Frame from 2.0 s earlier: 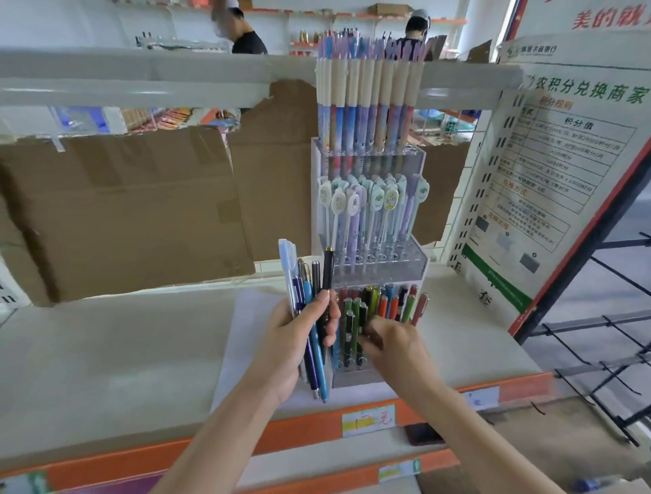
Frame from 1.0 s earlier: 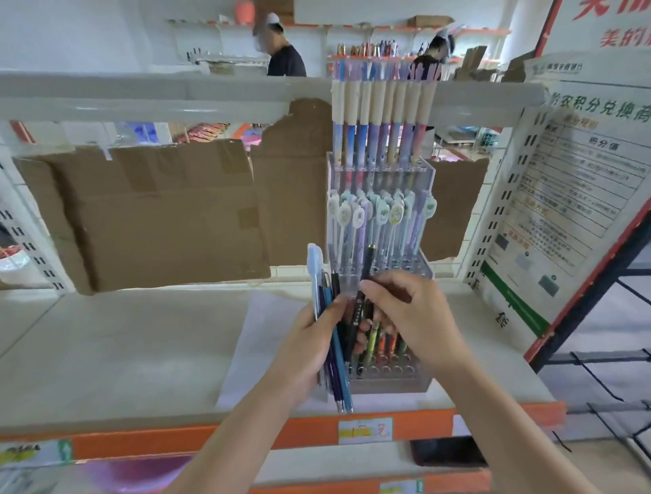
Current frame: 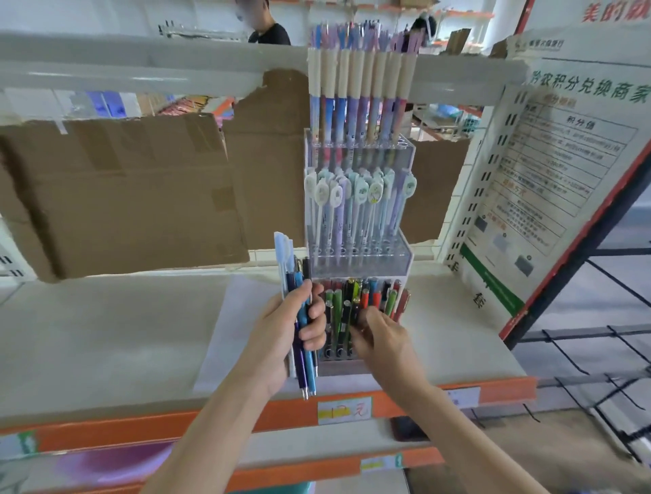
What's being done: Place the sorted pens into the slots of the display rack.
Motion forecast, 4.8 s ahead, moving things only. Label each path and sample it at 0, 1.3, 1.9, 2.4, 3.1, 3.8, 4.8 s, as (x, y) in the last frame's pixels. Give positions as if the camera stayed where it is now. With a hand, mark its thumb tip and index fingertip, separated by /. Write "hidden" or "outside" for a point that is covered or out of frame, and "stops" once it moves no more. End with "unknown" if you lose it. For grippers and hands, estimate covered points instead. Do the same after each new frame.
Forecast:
bunch of assorted pens: (298, 312) (309, 294) (315, 294) (341, 278) (320, 273) (320, 283) (330, 302)
bright blue pen: (305, 336) (376, 305) (367, 322) (375, 322) stops
black pen with silver band: hidden (324, 294) (326, 297) (358, 281) (374, 290) (379, 322) hidden
navy pen with silver trim: (297, 338) (312, 319) (314, 322) (342, 303) (325, 304) (323, 312) (337, 324)
left hand: (315, 283)/(325, 295) (321, 263)/(330, 270) (328, 269)/(341, 275) (360, 252)/(376, 261) (339, 252)/(356, 253) (338, 261)/(341, 293) (340, 264)/(359, 261)
right hand: (350, 328)/(362, 333) (366, 319)/(368, 325) (358, 332)/(363, 331) (353, 279)/(358, 285) (367, 298)/(376, 304) (373, 328)/(382, 334) (356, 319)/(361, 327)

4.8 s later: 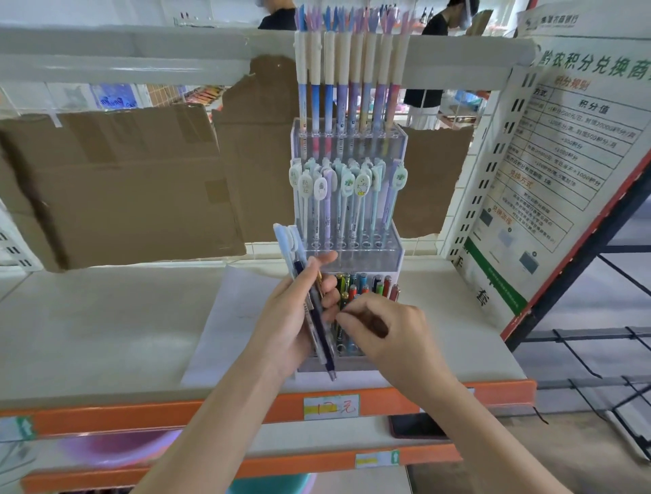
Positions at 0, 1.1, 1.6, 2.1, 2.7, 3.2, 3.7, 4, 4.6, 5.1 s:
bunch of assorted pens: (310, 298) (306, 299) (308, 304) (318, 266) (314, 285) (327, 283) (339, 261) (330, 267) (314, 277) (317, 286)
pale blue pen with oval clip: (302, 285) (369, 203) (367, 213) stops
pale blue pen with oval clip: hidden (300, 292) (304, 298) (332, 261) (387, 203) (381, 211) stops
navy pen with silver trim: (316, 321) (306, 323) (312, 327) (311, 317) (310, 304) (325, 300) (347, 276) (346, 277) (394, 304) (384, 321)
left hand: (321, 259)/(342, 256) (309, 251)/(342, 269) (308, 255)/(329, 272) (327, 231)/(341, 247) (323, 240)/(342, 256) (320, 235)/(353, 255) (329, 220)/(346, 238) (319, 226)/(328, 253) (326, 264)/(332, 288) (329, 277)/(332, 297)
right hand: (336, 316)/(341, 325) (367, 224)/(366, 226) (368, 219)/(375, 217) (326, 287)/(338, 285) (381, 215)/(380, 222) (380, 228)/(380, 223) (344, 298)/(356, 302) (344, 296)/(354, 302) (384, 315)/(391, 323) (377, 325)/(382, 330)

